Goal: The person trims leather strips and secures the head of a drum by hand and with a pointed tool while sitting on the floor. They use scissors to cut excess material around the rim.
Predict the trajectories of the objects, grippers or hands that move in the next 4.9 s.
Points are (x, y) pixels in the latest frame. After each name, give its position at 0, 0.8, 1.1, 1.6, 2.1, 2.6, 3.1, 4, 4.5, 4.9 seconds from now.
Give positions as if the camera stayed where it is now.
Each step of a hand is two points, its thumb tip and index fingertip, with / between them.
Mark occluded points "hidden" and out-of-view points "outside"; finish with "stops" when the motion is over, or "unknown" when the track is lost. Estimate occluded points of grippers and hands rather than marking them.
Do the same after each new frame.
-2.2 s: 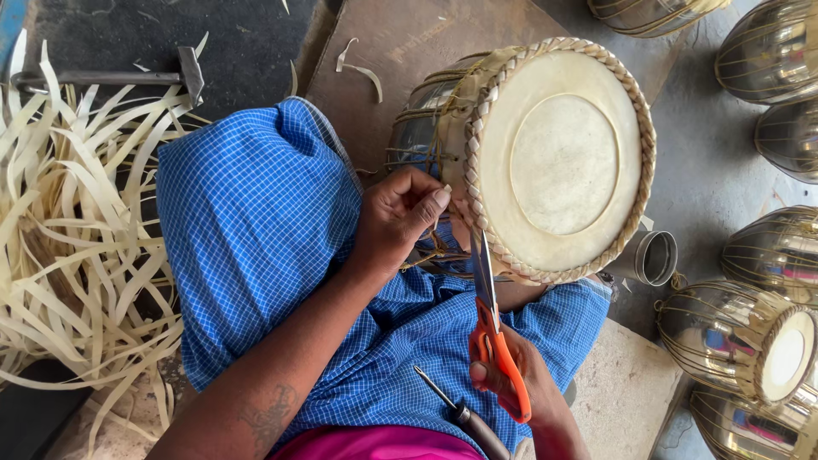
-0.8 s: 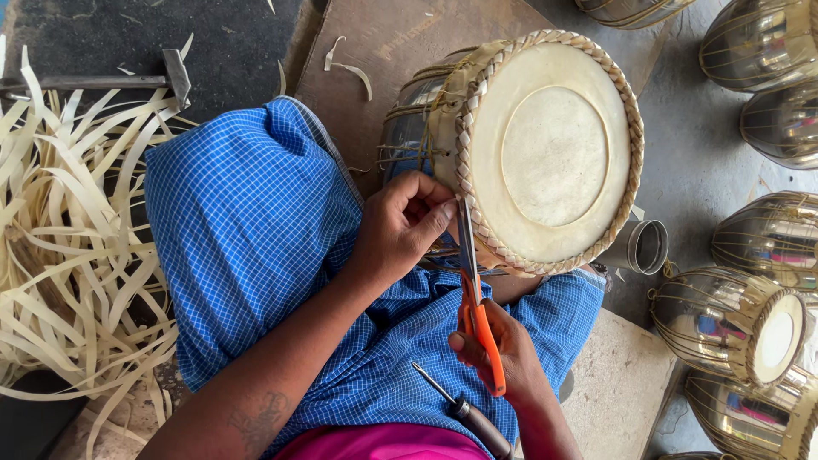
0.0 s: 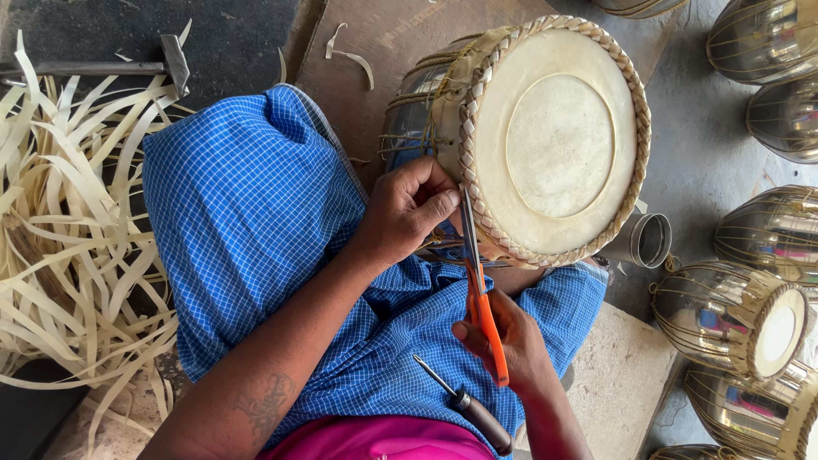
orange-handled scissors: (478, 287) (466, 269) (532, 294) (612, 265) (655, 232) (654, 232) (665, 267) (497, 313) (481, 284) (482, 259)
metal drum with braided rim and cream head: (524, 143) (523, 141) (523, 137) (527, 146) (531, 144) (530, 142) (534, 137) (543, 142) (529, 137) (524, 142)
left hand: (455, 196)/(447, 202) (443, 184)/(433, 197) (410, 161)/(402, 139) (437, 227)/(438, 225) (476, 255)/(474, 250) (469, 201)/(457, 195) (455, 199)/(458, 192) (461, 194)/(459, 197) stops
right hand: (449, 327)/(472, 320) (448, 307)/(461, 302) (483, 322)/(483, 319) (565, 270)/(564, 267) (611, 248)/(620, 229) (608, 247)/(616, 232) (608, 280)/(616, 266) (471, 366)/(485, 334) (458, 329)/(474, 315) (471, 307)/(472, 288)

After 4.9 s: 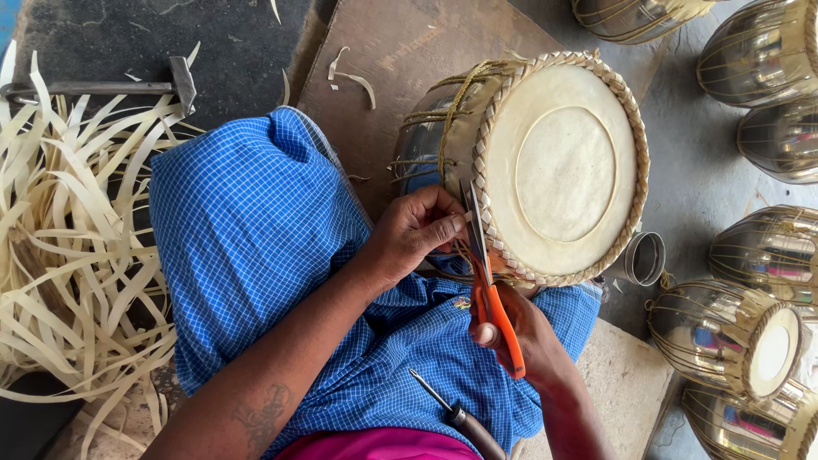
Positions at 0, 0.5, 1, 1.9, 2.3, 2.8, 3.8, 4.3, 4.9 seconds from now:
orange-handled scissors: (486, 281) (483, 290) (485, 325) (483, 318) (481, 308) (478, 286) (489, 340) (482, 354) (488, 326)
metal drum with braided rim and cream head: (528, 169) (530, 168) (533, 165) (530, 169) (528, 162) (524, 164) (549, 170) stops
left hand: (461, 221)/(461, 224) (452, 209)/(451, 213) (438, 186)/(438, 157) (461, 202)/(450, 212) (459, 214)/(455, 223) (458, 221)/(453, 227) (452, 211)/(445, 213) (428, 183)/(426, 186) (472, 239)/(467, 232)
right hand: (477, 330)/(475, 309) (465, 336)/(479, 331) (458, 367)/(470, 352) (452, 359)/(466, 345) (456, 354)/(464, 340) (465, 330)/(462, 316) (472, 390)/(471, 366) (460, 399)/(476, 388) (461, 361)/(485, 353)

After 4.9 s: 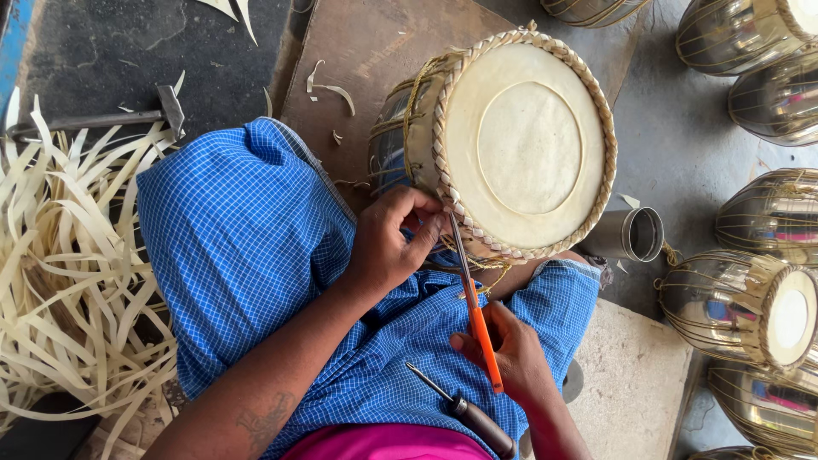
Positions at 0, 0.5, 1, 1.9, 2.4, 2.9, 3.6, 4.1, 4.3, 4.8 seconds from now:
orange-handled scissors: (473, 304) (476, 285) (478, 298) (466, 290) (467, 288) (469, 288) (469, 286) (476, 289) (521, 288) (609, 244)
metal drum with braided rim and cream head: (501, 146) (492, 143) (494, 143) (479, 141) (483, 141) (483, 139) (486, 140) (485, 138) (488, 141) (493, 140)
left hand: (441, 217)/(436, 211) (446, 214)/(441, 217) (406, 172)/(402, 187) (432, 202)/(427, 190) (438, 199)/(427, 196) (436, 196)/(435, 202) (436, 203)/(432, 206) (413, 174)/(405, 195) (386, 173)/(380, 156) (410, 209)/(409, 210)
right hand: (448, 340)/(474, 332) (456, 327)/(485, 317) (456, 333)/(485, 328) (438, 328)/(457, 322) (438, 328)/(465, 323) (443, 327)/(466, 320) (445, 322)/(468, 320) (452, 329)/(471, 320) (499, 337)/(484, 318) (559, 252)/(554, 255)

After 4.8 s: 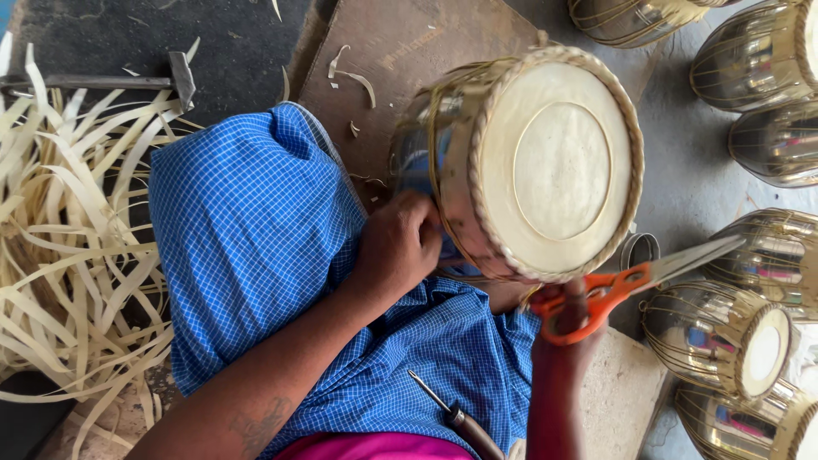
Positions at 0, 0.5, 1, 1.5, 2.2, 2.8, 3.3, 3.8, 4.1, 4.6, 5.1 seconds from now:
orange-handled scissors: (626, 281) (661, 229) (664, 215) (676, 215) (681, 187) (698, 238) (486, 327) (480, 294) (478, 291) (476, 289) (478, 330)
left hand: (431, 223)/(430, 224) (478, 267)/(474, 266) (474, 279)/(466, 278) (467, 178)/(463, 160) (466, 233)/(462, 229) (473, 230)/(458, 227) (460, 231)/(452, 232) (457, 230)/(450, 231) (458, 230)/(452, 229) (456, 229)/(448, 231) (427, 172)/(419, 161)
right hand: (575, 283)/(566, 283) (617, 238)/(618, 235) (616, 231)/(616, 231) (627, 232)/(623, 229) (632, 209)/(634, 201) (638, 263)/(641, 257) (476, 389)/(473, 359) (464, 346)/(474, 328) (469, 346)/(469, 320) (464, 333)/(468, 326) (455, 372)/(468, 358)

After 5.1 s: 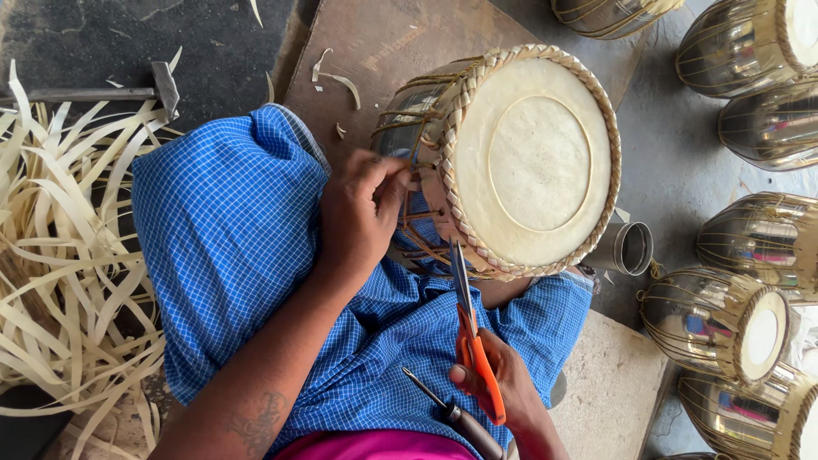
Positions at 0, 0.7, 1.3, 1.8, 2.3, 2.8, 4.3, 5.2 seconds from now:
orange-handled scissors: (468, 326) (473, 318) (473, 301) (474, 290) (479, 298) (576, 270) (614, 256) (565, 356)
metal drum with braided rim and cream head: (505, 161) (504, 163) (500, 162) (501, 162) (501, 159) (503, 161) (499, 167) (602, 186)
left hand: (407, 173)/(399, 163) (425, 195)/(418, 190) (451, 241)/(436, 227) (448, 234)/(440, 233) (421, 194)/(409, 212) (420, 231)/(415, 225) (490, 355)/(511, 330) (518, 399)/(542, 332)
right hand: (446, 368)/(460, 354) (448, 356)/(469, 347) (454, 349)/(478, 337) (457, 342)/(481, 330) (466, 344)/(482, 331) (538, 285)/(536, 282) (582, 266)/(576, 265) (535, 363)/(531, 362)

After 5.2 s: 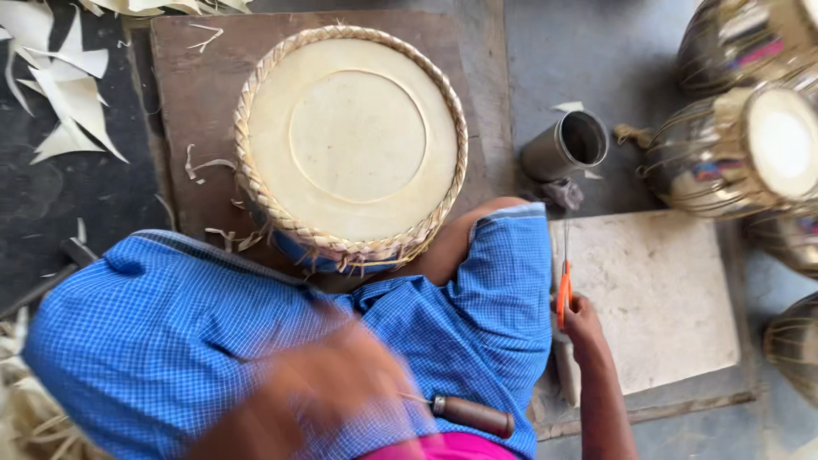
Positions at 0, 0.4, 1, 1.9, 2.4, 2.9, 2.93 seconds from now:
orange-handled scissors: (565, 284) (566, 313) hidden hidden hidden (598, 273) (598, 273)
metal drum with braided rim and cream head: (350, 151) (375, 150) (337, 139) (367, 149) (364, 156) (492, 21) (505, 10)
left hand: (356, 394)/(382, 312) (375, 234)/(290, 118) (397, 204)/(345, 95) (262, 181)/(225, 147) (225, 172)/(257, 169) (365, 33)/(370, 25) (387, 25)/(391, 21)
right hand: (555, 301)/(556, 301) (549, 316)/(567, 313) (529, 319)/(527, 321) (449, 108)/(449, 99) (462, 126)/(462, 110) (578, 60)/(601, 24) (594, 48)/(619, 13)

